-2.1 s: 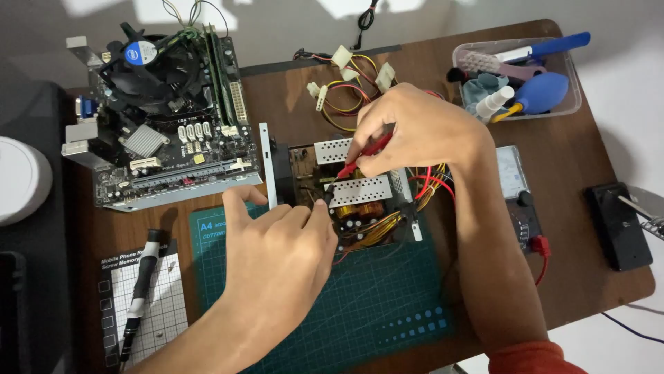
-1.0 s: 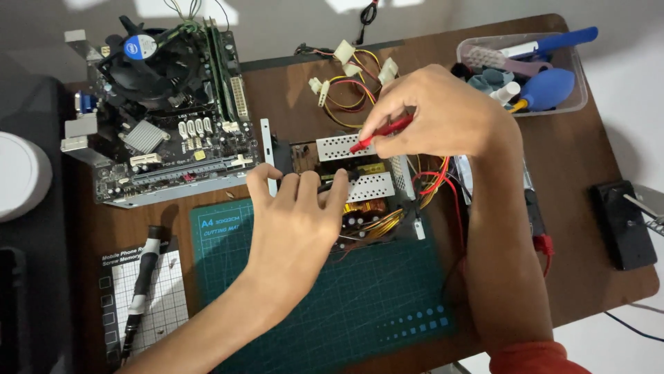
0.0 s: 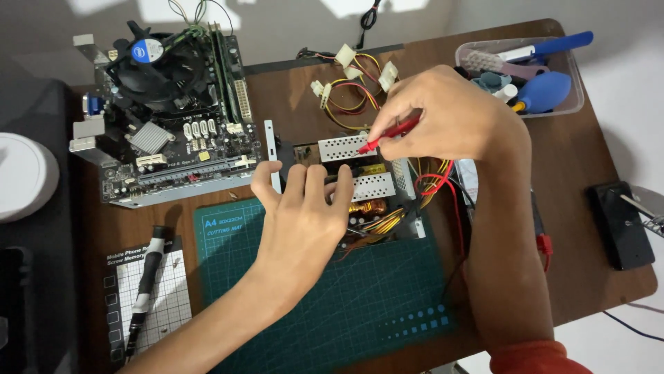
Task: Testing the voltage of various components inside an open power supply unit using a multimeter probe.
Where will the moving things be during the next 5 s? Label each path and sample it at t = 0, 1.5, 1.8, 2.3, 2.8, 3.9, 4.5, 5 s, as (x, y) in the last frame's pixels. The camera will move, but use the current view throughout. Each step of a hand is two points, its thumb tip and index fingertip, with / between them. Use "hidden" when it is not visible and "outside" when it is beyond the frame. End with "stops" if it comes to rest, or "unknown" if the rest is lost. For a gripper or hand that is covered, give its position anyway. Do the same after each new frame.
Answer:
red multimeter probe: (390, 132) (386, 145) (381, 147) (386, 137) (383, 132) (381, 134) (365, 140) (366, 141)
black multimeter probe: (332, 180) (330, 180) (328, 180) (332, 170) (339, 170) (330, 160) stops
left hand: (317, 177)/(338, 170) (312, 179)/(334, 172) (306, 181)/(330, 180) (316, 184)/(321, 188) (338, 186)/(333, 182) (316, 185)/(326, 168) (333, 187)/(326, 169) (329, 188)/(324, 170)
right hand: (391, 147)/(374, 146) (384, 161)/(386, 168) (381, 163)/(397, 166) (376, 142)/(367, 143) (384, 128)/(373, 136) (399, 137)/(423, 138) (406, 148)/(412, 145) (380, 137)/(381, 140)

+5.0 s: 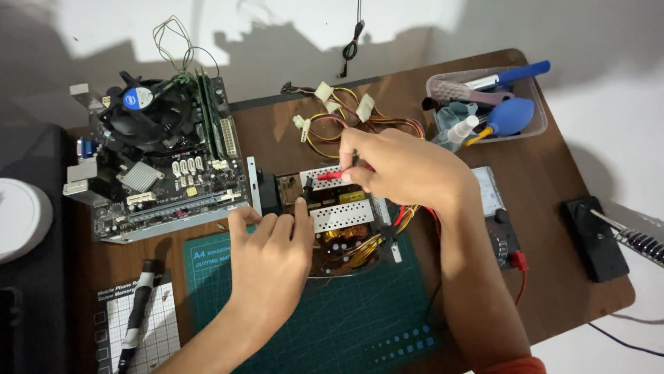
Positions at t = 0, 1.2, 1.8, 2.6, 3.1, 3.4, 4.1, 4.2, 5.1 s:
red multimeter probe: (340, 175) (354, 163) (355, 163) (361, 162) (355, 165) stops
left hand: (308, 220)/(303, 203) (303, 223)/(307, 203) (303, 218)/(306, 202) (302, 222)/(306, 202) stops
right hand: (352, 171)/(355, 173) (369, 162)/(390, 185) (364, 162)/(358, 176) (372, 159)/(360, 170) (363, 164)/(390, 182) (353, 168)/(344, 174) (355, 164)/(339, 177) (351, 165)/(339, 170) (353, 167)/(342, 174)

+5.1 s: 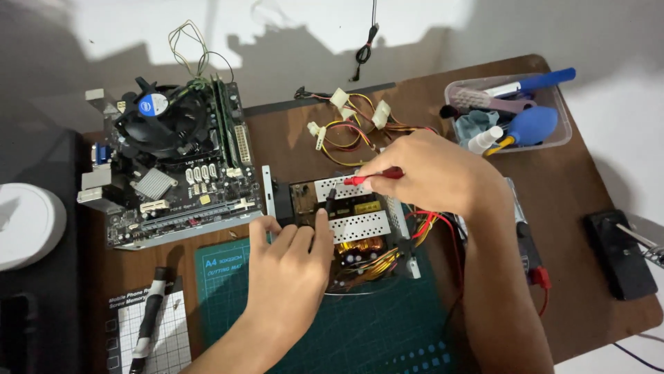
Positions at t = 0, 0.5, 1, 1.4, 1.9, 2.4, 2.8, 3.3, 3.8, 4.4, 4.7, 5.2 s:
left hand: (312, 235)/(324, 212) (317, 235)/(324, 212) (309, 234)/(323, 214) (311, 233)/(323, 214) (311, 234)/(323, 214) (313, 234)/(323, 214) (314, 234)/(324, 213) (314, 236)/(324, 214) (332, 235)/(326, 217) (327, 241)/(326, 212) stops
right hand: (371, 180)/(358, 186) (370, 184)/(356, 178) (370, 182)/(355, 179) (372, 180)/(355, 179) (367, 184)/(353, 187) (373, 186)/(365, 197) (376, 179)/(355, 183) (373, 180)/(360, 186) (375, 173)/(356, 183) (371, 185)/(368, 207) (372, 178)/(359, 185) (364, 172)/(364, 180)

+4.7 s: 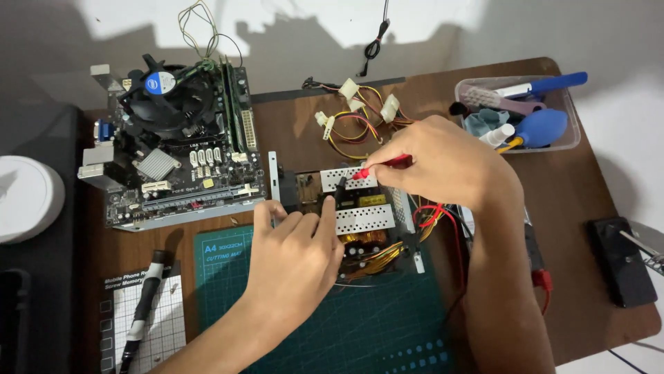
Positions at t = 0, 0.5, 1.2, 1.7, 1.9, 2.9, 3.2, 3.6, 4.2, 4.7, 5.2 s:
left hand: (332, 229)/(335, 201) (333, 230)/(334, 204) (331, 230)/(334, 204) (332, 234)/(333, 206) (334, 231)/(334, 204) (336, 228)/(335, 205) (335, 230)/(334, 208) (332, 229)/(330, 214) stops
right hand: (382, 168)/(367, 176) (374, 162)/(372, 171) (377, 163)/(376, 174) (372, 161)/(370, 169) (371, 156)/(399, 184) (375, 166)/(368, 177) (370, 168)/(363, 174) (371, 169)/(369, 176) (374, 168)/(370, 170) (375, 173)/(372, 176) (379, 171)/(379, 176)

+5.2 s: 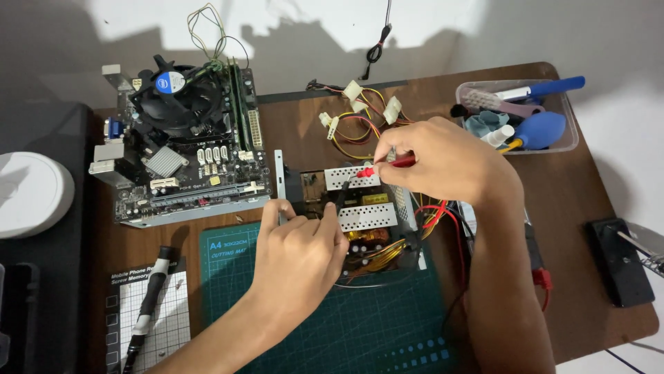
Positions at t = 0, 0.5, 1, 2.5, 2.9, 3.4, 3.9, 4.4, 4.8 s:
right hand: (382, 169)/(382, 174) (381, 165)/(382, 172) (379, 166)/(376, 174) (376, 161)/(374, 169) (377, 166)/(371, 172) (378, 164)/(378, 168) (377, 166)/(374, 172) (384, 171)/(393, 184) (379, 165)/(384, 176)

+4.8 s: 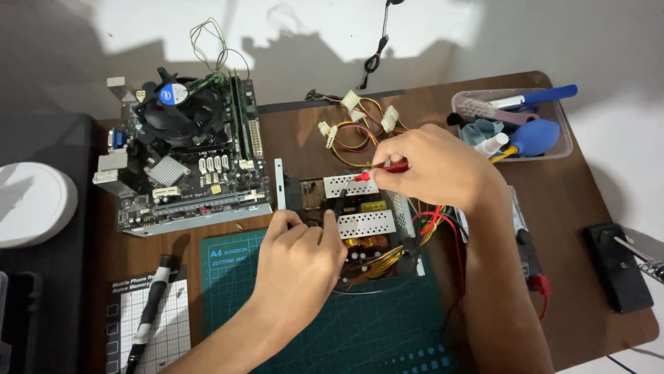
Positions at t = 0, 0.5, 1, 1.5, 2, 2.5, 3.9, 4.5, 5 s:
left hand: (337, 235)/(334, 213) (338, 234)/(333, 214) (338, 236)/(333, 216) (337, 236)/(334, 216) (338, 235)/(333, 215) (336, 236)/(333, 214) (333, 230)/(325, 240) (335, 231)/(329, 223) (334, 232)/(330, 220)

